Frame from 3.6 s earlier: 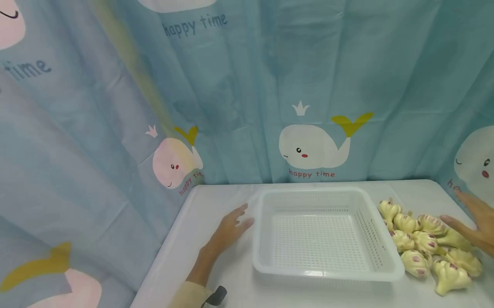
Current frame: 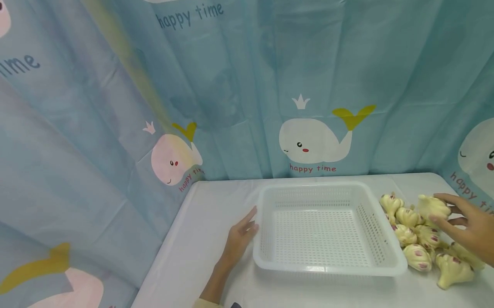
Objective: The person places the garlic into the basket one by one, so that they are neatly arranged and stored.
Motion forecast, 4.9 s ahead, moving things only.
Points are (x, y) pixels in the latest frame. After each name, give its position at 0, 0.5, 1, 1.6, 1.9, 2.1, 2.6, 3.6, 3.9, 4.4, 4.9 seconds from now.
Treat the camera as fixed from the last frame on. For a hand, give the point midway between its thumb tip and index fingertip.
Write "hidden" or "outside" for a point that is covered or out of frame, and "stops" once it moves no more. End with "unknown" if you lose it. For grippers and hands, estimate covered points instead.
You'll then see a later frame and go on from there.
garlic bulb: (434, 209) (407, 206) (385, 201) (362, 197) (352, 195) (345, 194) (329, 195) (325, 189) (318, 188) (310, 189) (302, 195)
right hand: (432, 206) (405, 203) (386, 200) (362, 196) (350, 195) (342, 194) (325, 196) (321, 189) (315, 188) (305, 190) (296, 196)

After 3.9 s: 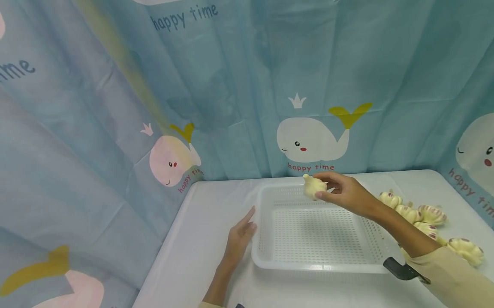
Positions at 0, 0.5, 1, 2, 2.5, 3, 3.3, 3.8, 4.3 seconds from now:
garlic bulb: (315, 187) (307, 188) (299, 194) (283, 205) (280, 208) stops
right hand: (312, 187) (303, 189) (293, 195) (279, 208) (277, 213) (275, 214) (275, 212) (276, 210) (280, 205)

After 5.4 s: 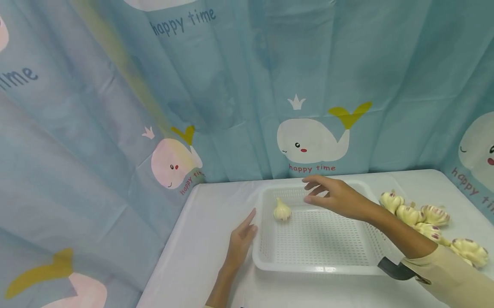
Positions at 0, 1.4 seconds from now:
right hand: (299, 192) (401, 208)

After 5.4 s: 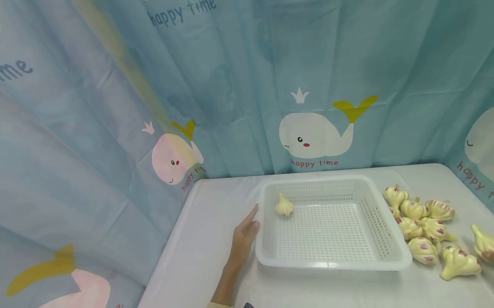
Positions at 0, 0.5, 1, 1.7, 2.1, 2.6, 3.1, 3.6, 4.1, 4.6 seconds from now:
garlic bulb: hidden hidden hidden (418, 206) (398, 198) (380, 191) (364, 179) (348, 173) (334, 170) (318, 179)

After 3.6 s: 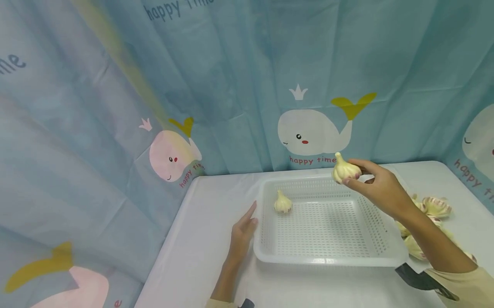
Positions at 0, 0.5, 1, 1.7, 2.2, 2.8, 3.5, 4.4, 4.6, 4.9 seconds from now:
garlic bulb: (347, 171) (332, 168) (316, 177) (308, 184) (305, 193) (303, 200) stops
right hand: (344, 171) (328, 167) (312, 176) (303, 186) (300, 193) (299, 202) (297, 204) (299, 203) (299, 199) (301, 193)

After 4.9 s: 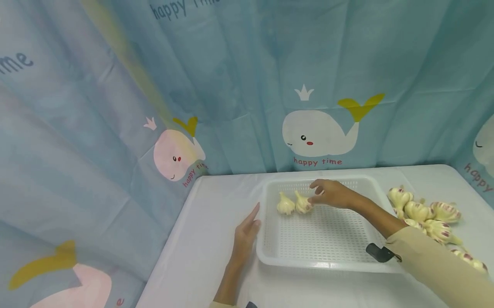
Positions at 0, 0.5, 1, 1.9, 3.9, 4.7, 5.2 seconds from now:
right hand: (305, 195) (317, 185) (341, 187) (409, 206) unknown

